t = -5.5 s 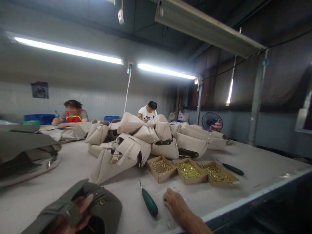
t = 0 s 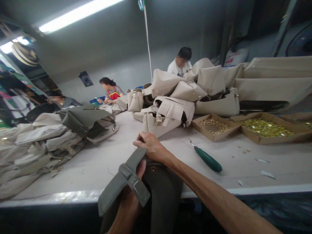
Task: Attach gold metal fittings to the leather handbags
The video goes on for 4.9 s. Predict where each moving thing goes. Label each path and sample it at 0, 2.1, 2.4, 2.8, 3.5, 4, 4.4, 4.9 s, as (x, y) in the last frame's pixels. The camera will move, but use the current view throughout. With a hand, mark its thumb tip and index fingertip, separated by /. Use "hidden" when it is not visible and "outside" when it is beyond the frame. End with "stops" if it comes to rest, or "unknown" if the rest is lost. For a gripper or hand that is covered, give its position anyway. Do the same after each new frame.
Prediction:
dark olive leather handbag: (144, 195) (145, 190) (145, 189) (146, 188) (144, 196) (144, 196) (146, 194) (149, 194)
right hand: (135, 143)/(138, 145) (149, 151)/(151, 154) (174, 150)/(175, 151) (186, 149)/(183, 152) (167, 159)/(160, 158) (163, 141)/(169, 152) (163, 141)/(169, 152) (164, 157)/(162, 152)

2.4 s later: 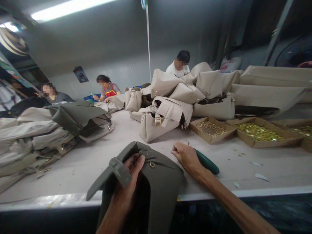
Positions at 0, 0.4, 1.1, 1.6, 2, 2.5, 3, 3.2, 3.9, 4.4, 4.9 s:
dark olive leather handbag: (144, 193) (145, 192) (142, 200) (142, 200) (144, 198) (147, 197) (143, 190) (142, 189) (149, 189) (148, 184) (153, 192)
right hand: (172, 151)/(173, 153) (184, 151)/(181, 153) (167, 161)/(159, 160) (163, 142)/(169, 153) (164, 142)/(169, 154) (164, 158)/(162, 153) (165, 157)/(155, 150) (163, 160)/(155, 161) (172, 157)/(164, 157) (183, 150)/(175, 147) (212, 165)/(206, 152)

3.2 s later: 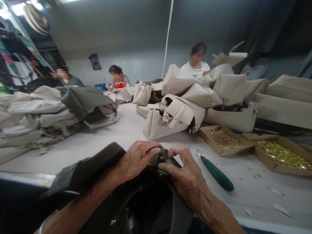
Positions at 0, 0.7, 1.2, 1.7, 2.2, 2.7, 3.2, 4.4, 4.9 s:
dark olive leather handbag: (139, 195) (147, 196) (147, 190) (152, 201) (147, 209) (146, 210) (144, 214) (146, 213) (140, 203)
green-handled metal tool: (215, 172) (215, 172) (215, 172) (215, 171) (247, 178) (217, 190) (214, 188) (219, 185) (245, 204)
left hand: (161, 148)/(165, 149) (164, 149)/(167, 153) (168, 150)/(170, 154) (176, 157)/(178, 161) (174, 156)/(177, 161) (173, 156)/(175, 163) (176, 160)/(177, 165) (170, 172)/(176, 164) (154, 148)/(160, 139)
right hand: (168, 166)/(159, 165) (178, 165)/(168, 163) (193, 159)/(184, 154) (221, 181)/(214, 164) (251, 170)/(231, 157) (217, 190)/(198, 173) (239, 204)/(217, 203) (208, 176)/(195, 175) (230, 206)/(207, 178)

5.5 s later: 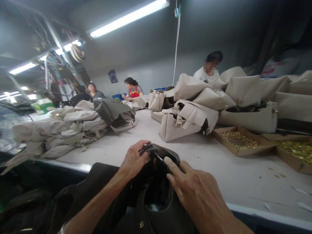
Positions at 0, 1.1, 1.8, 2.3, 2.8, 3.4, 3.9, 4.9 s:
dark olive leather handbag: (144, 198) (150, 220) (154, 211) (154, 201) (156, 198) (160, 197) (158, 200) (155, 199)
green-handled metal tool: (175, 169) (183, 190) (179, 192) (177, 187) (186, 185) (191, 185) (185, 191) (179, 181)
left hand: (150, 151)/(153, 142) (154, 165)/(158, 160) (153, 166)/(156, 157) (158, 164)/(160, 156) (157, 165)/(160, 156) (162, 164)/(163, 157) (158, 164)/(158, 156) (158, 160)/(159, 155)
right hand: (173, 171)/(166, 157) (183, 194)/(174, 177) (183, 198)/(175, 176) (179, 189)/(171, 171) (180, 170)/(172, 167) (186, 174)/(175, 170) (181, 195)/(171, 172) (172, 175)/(166, 167)

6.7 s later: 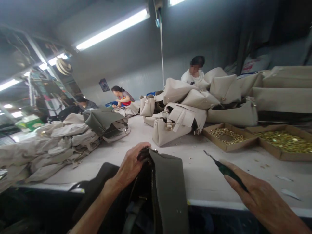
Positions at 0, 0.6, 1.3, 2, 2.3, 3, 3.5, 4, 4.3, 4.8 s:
dark olive leather handbag: (144, 198) (147, 182) (143, 204) (146, 189) (148, 185) (155, 193) (155, 196) (154, 196) (155, 197) (155, 200)
green-handled metal tool: (199, 184) (246, 180) stops
left hand: (149, 155)/(152, 148) (155, 150)/(154, 154) (148, 164)/(148, 174) (152, 158)/(148, 166) (155, 165)/(149, 168) (159, 160)/(160, 170) (158, 160)/(160, 168) (154, 158)/(158, 168) stops

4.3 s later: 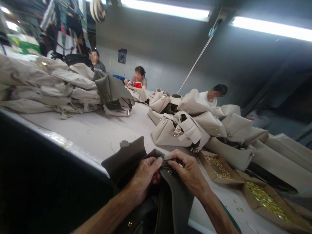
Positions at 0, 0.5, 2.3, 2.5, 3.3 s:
dark olive leather handbag: (151, 195) (150, 198) (158, 178) (151, 187) (152, 198)
left hand: (166, 158)/(161, 167) (166, 160)/(160, 168) (169, 172)/(163, 167) (171, 170)/(165, 167) (165, 162)/(163, 167)
right hand: (169, 161)/(166, 162) (168, 164)/(166, 167) (164, 167)/(166, 166) (162, 164)/(168, 168) (168, 164)/(167, 167)

